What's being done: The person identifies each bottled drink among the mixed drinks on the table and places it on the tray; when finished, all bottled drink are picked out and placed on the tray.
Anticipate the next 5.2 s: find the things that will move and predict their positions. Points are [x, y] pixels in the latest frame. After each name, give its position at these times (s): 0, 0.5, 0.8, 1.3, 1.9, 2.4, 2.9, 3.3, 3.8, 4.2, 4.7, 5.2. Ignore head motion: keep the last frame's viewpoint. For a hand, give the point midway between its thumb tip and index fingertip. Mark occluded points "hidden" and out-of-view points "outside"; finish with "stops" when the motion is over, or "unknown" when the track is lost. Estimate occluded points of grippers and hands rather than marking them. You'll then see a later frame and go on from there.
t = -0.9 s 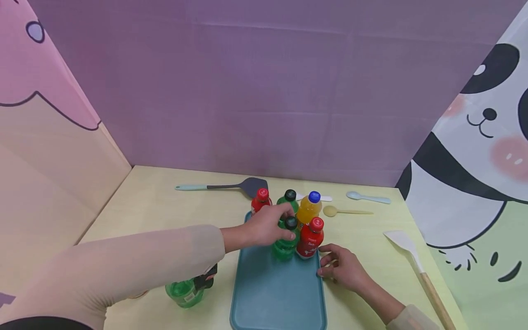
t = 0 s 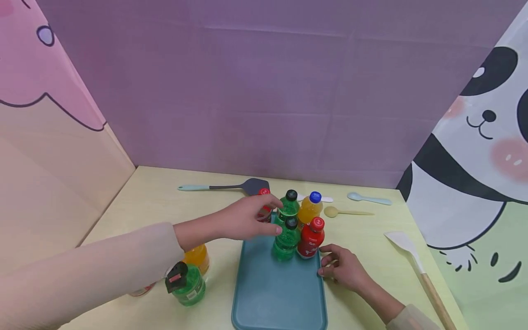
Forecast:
orange soda bottle with blue cap: [196, 257] [196, 257] [196, 257] [193, 253] [194, 251] [201, 235] [238, 231] [258, 235] stops
left hand: [273, 218] [227, 210] [198, 216] [187, 239] [188, 240] [195, 223] [234, 216] [255, 223] [254, 224] [251, 215] [208, 243] [184, 277]

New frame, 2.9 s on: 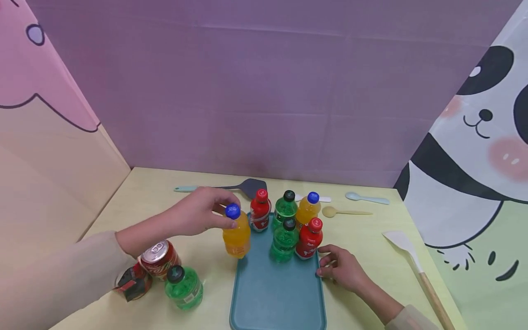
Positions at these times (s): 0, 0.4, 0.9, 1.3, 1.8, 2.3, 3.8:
orange soda bottle with blue cap: [236, 233] [256, 237] stops
green soda bottle with black cap: [184, 288] [184, 288] [184, 288] [184, 288] [184, 288] [184, 288] [208, 264]
left hand: [231, 218] [252, 224] [252, 225] [248, 217] [205, 246] [181, 281] [197, 254]

